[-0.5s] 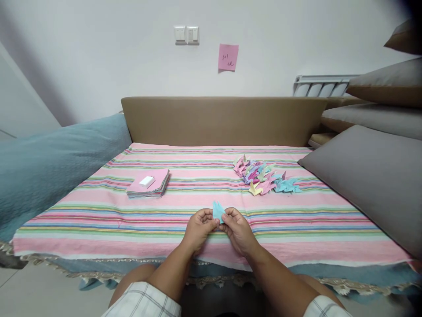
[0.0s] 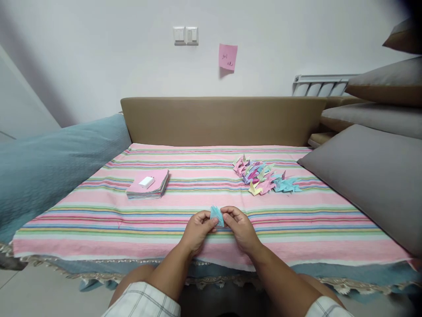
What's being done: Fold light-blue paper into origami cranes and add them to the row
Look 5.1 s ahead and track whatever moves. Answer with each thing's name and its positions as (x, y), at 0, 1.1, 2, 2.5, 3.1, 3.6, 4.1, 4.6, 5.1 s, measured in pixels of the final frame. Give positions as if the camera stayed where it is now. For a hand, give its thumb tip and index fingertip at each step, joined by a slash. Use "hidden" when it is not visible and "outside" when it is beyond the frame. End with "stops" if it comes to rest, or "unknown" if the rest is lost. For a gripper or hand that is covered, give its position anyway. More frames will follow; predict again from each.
light-blue folded origami paper: (217, 216) (220, 220) (219, 219) (222, 224) (220, 229) (223, 230) (225, 224) (223, 224) (214, 213)
left hand: (219, 219)/(216, 220) (224, 226)/(219, 224) (227, 226)/(219, 225) (223, 223)/(218, 222) (219, 220)/(217, 222) (218, 216)/(214, 220) (229, 233)/(221, 232) (229, 230)/(222, 232) (220, 217)/(217, 218)
right hand: (223, 215)/(221, 211) (224, 215)/(223, 218) (220, 218)/(223, 223) (221, 218)/(221, 222) (218, 225)/(219, 229) (219, 222)/(221, 228) (223, 215)/(225, 220) (221, 216)/(223, 222) (218, 221)/(220, 222)

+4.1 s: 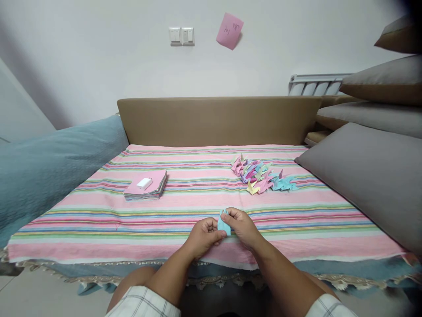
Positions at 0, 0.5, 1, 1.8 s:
light-blue folded origami paper: (224, 224) (221, 224) (212, 213) (212, 217)
left hand: (228, 233)/(219, 232) (228, 230)/(220, 232) (218, 217)/(215, 218) (216, 218)/(218, 217)

